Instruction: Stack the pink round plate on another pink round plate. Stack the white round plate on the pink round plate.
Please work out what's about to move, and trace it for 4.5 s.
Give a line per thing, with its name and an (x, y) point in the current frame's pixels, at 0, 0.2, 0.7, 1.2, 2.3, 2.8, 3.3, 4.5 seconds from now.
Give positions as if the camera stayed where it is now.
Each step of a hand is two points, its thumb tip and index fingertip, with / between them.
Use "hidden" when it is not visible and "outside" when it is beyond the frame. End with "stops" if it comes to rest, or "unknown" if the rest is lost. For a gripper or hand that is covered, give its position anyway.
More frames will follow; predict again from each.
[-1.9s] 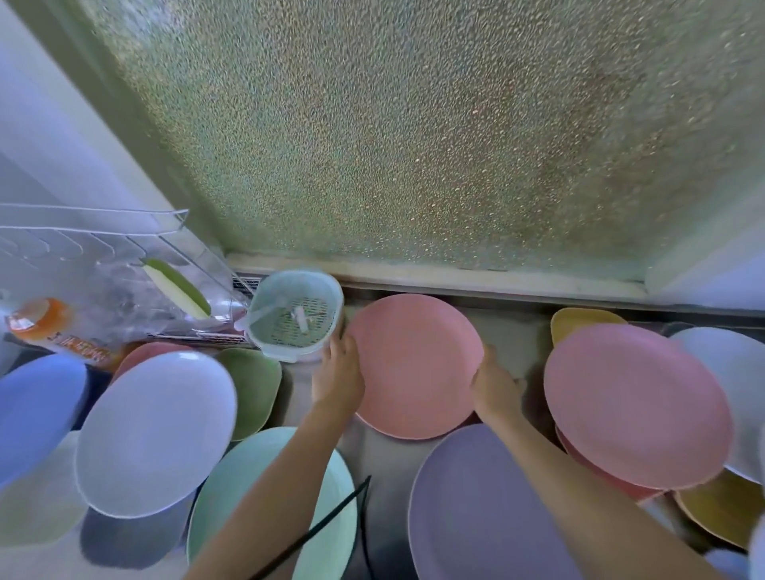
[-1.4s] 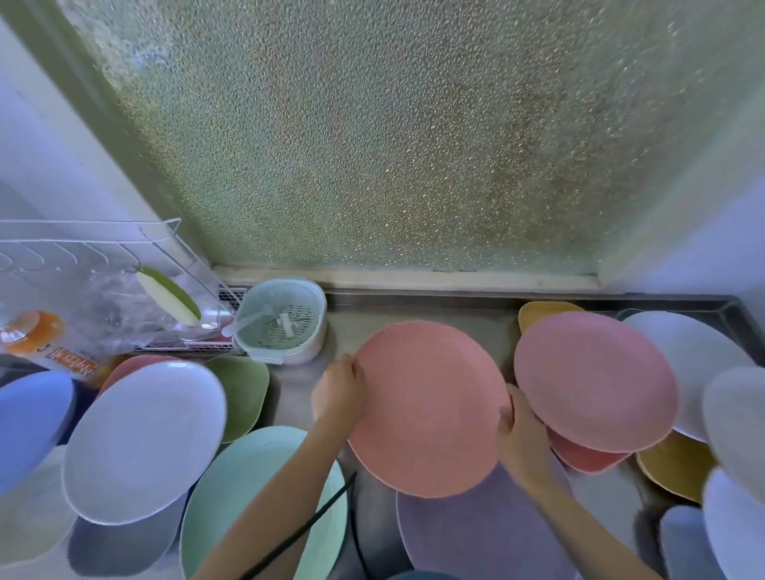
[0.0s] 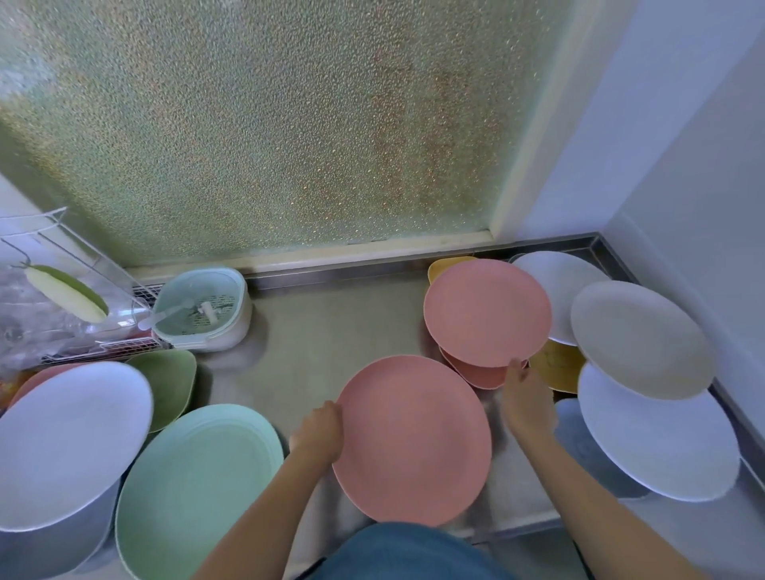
large pink round plate: (411, 440) (412, 437) (409, 449) (363, 507) stops
pink round plate: (488, 312) (488, 312) (451, 345) (418, 432) (411, 449) (410, 436) (463, 413) (463, 413)
off-white round plate: (642, 340) (642, 340) (642, 340) (642, 340) (642, 340) (642, 340) (635, 342) (401, 432)
left hand: (331, 409)/(328, 416) (328, 413)/(329, 418) (337, 393)/(328, 416) (344, 392)/(344, 430) (337, 443)/(328, 459) (334, 430)/(323, 448) (389, 384)/(371, 405) (329, 414)/(317, 438)
right hand: (515, 358)/(512, 381) (516, 350)/(512, 362) (504, 384)/(495, 410) (484, 448)/(491, 477) (481, 459)/(489, 482) (476, 437)/(486, 466) (596, 366)/(590, 359) (416, 522)/(399, 500)

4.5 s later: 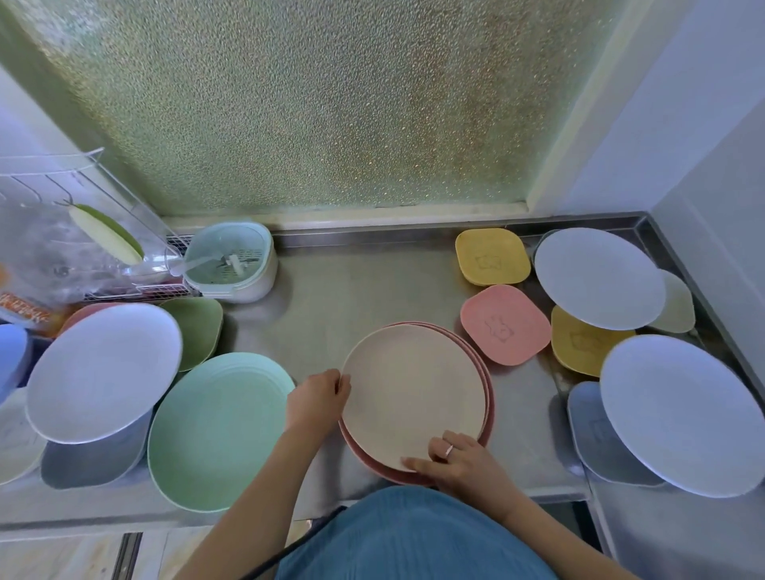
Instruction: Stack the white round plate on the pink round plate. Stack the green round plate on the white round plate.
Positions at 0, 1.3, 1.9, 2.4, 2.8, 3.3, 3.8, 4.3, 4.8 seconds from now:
off-white round plate: (414, 397) (384, 383) (389, 378) stops
green round plate: (222, 431) (222, 431) (231, 428) (251, 410) (358, 375) (390, 383) (388, 384) (397, 355) (397, 355)
left hand: (344, 371)/(332, 393) (298, 372)/(294, 397) (158, 489)/(151, 471) (176, 440)/(173, 459) (277, 370)/(268, 404) (317, 374)/(310, 400) (315, 371)/(311, 400) (192, 377)/(189, 413) outside
right hand: (421, 480)/(406, 458) (432, 393)/(421, 361) (287, 388)/(283, 353) (307, 362)/(298, 337) (423, 351)/(412, 323) (455, 364)/(447, 337) (450, 367)/(448, 340) (310, 372)/(293, 364) (6, 366)/(14, 358)

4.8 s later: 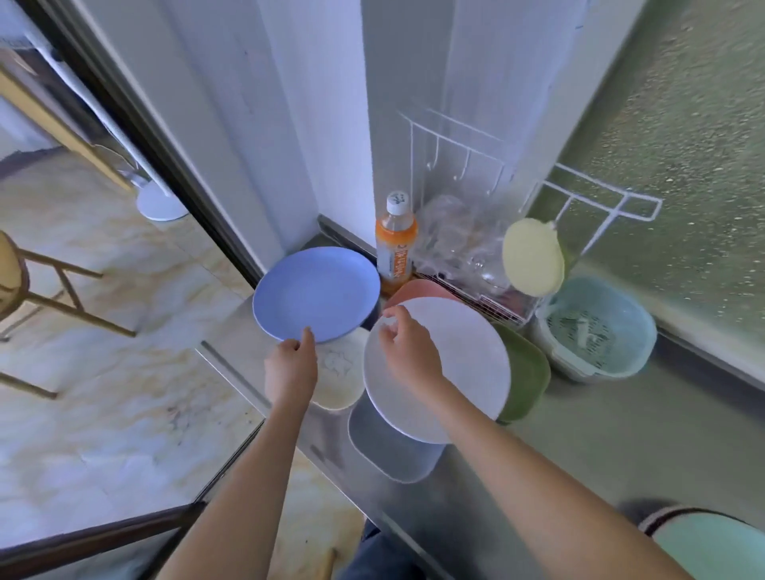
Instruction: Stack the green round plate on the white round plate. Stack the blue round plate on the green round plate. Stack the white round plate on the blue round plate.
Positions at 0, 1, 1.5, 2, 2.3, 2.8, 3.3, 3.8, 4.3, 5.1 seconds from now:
large pink round plate: (660, 519) (660, 519) (660, 519) (660, 519) (660, 519) outside (500, 564) stops
blue round plate: (317, 294) (442, 382) outside outside outside outside (628, 566) (628, 566) (628, 566) hidden
white round plate: (440, 368) (440, 368) (440, 368) (440, 368) (440, 368) (440, 368) (438, 372) (452, 371) (605, 498) (610, 554)
left hand: (305, 327)/(309, 361) (352, 354)/(375, 374) (640, 537)/outside (659, 553)/(638, 579) (645, 557)/outside (558, 519)/(551, 560) (448, 436)/(437, 454) (428, 422)/(430, 430) (530, 479)/(520, 519) (540, 491)/(511, 518)
right hand: (385, 325)/(384, 315) (527, 416)/(512, 392) outside outside outside outside (621, 504)/(627, 469) (540, 409)/(539, 401) (720, 522)/(706, 506) outside/(719, 553)

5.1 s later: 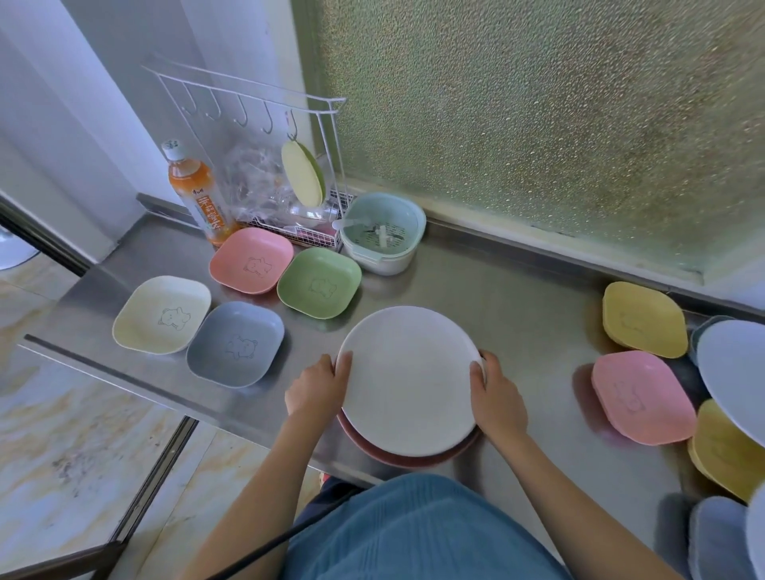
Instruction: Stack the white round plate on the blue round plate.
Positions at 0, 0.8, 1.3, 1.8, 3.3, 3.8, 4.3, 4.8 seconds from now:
large pink round plate: (406, 462) (498, 469) (527, 480) stops
white round plate: (410, 380) (528, 398) (528, 399) (528, 399) hidden hidden hidden hidden
white round plate: (735, 377) (735, 377) (764, 391) (744, 383) (538, 397) stops
white round plate: (757, 526) (757, 526) (757, 526) (757, 526) (757, 526) outside outside (579, 394)
left hand: (347, 350)/(333, 380) (475, 360)/(458, 383) (463, 350)/(454, 382) (465, 348)/(451, 380) (474, 381)/(463, 399) (523, 386)/(513, 405) (527, 387)/(516, 388) (485, 356)/(476, 355)
right hand: (478, 363)/(480, 352) (606, 402)/(611, 391) outside/(744, 433) (746, 433)/(746, 433) (632, 430)/(618, 460) (750, 541)/(740, 538) (723, 502)/(736, 520) (618, 434)/(615, 453)

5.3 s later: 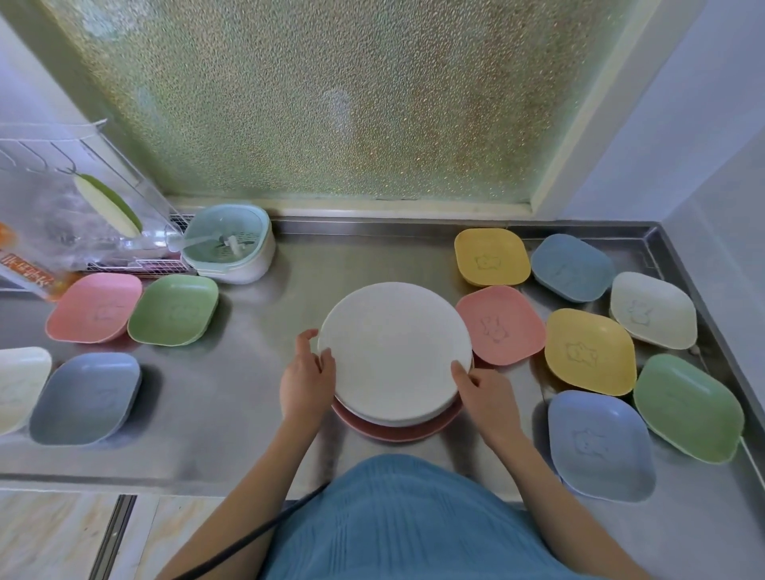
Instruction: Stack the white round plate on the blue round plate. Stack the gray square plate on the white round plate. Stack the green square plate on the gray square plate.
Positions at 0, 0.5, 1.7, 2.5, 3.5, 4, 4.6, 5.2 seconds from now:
large pink round plate: (397, 433) (397, 436) (321, 423) stops
white round plate: (394, 350) (398, 352) (272, 393) stops
gray square plate: (85, 398) (85, 398) (85, 398) (88, 396) (245, 335) (255, 335) stops
green square plate: (173, 310) (173, 310) (173, 310) (173, 310) (173, 310) (173, 310) (169, 312) (148, 314)
beige square plate: (20, 387) (20, 387) (20, 387) (20, 387) (20, 387) (20, 387) (25, 393) (51, 375)
left hand: (324, 350)/(314, 333) (341, 349)/(324, 331) (165, 362)/(180, 366) (74, 413)/(76, 431) (209, 353)/(201, 342) (162, 343)/(164, 337) (34, 422)/(29, 414) (45, 380)/(47, 387)
right hand: (456, 362)/(467, 396) (467, 354)/(471, 350) (310, 337)/(333, 323) (118, 413)/(126, 417) (281, 353)/(280, 342) (236, 349)/(223, 331) (158, 346)/(154, 349) (143, 338)/(135, 336)

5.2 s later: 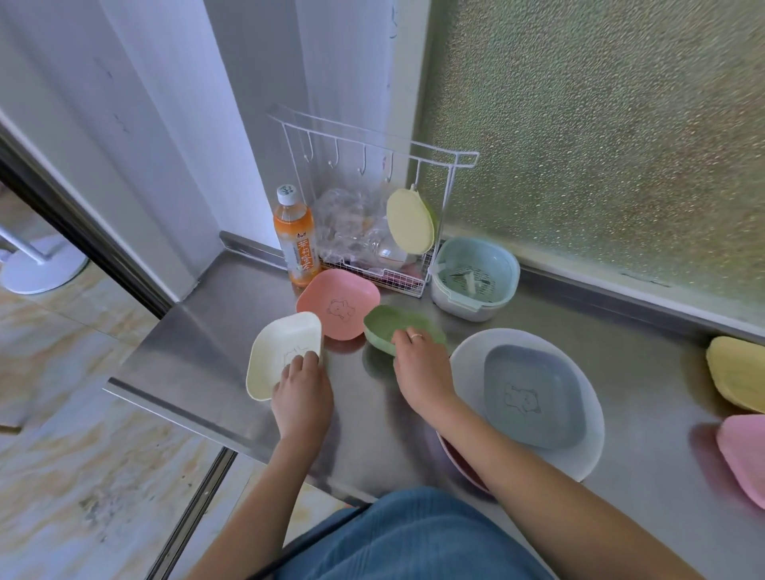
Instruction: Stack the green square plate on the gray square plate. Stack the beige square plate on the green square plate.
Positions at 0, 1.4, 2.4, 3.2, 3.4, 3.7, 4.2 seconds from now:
green square plate: (403, 330) (527, 381) (530, 393) hidden hidden hidden hidden
beige square plate: (285, 353) (387, 337) (437, 337) (530, 392) (530, 392) (516, 385) (520, 377)
left hand: (314, 368)/(312, 375) (394, 383)/(399, 376) (421, 391)/(436, 381) (483, 439)/(498, 427) (504, 435)/(498, 427) (496, 435)/(488, 420) (367, 344)/(371, 315)
right hand: (409, 357)/(401, 352) (543, 443)/(526, 431) (544, 376)/(538, 370) (582, 415)/(597, 375) (578, 415)/(594, 374) (565, 401)/(581, 363) (501, 366)/(512, 340)

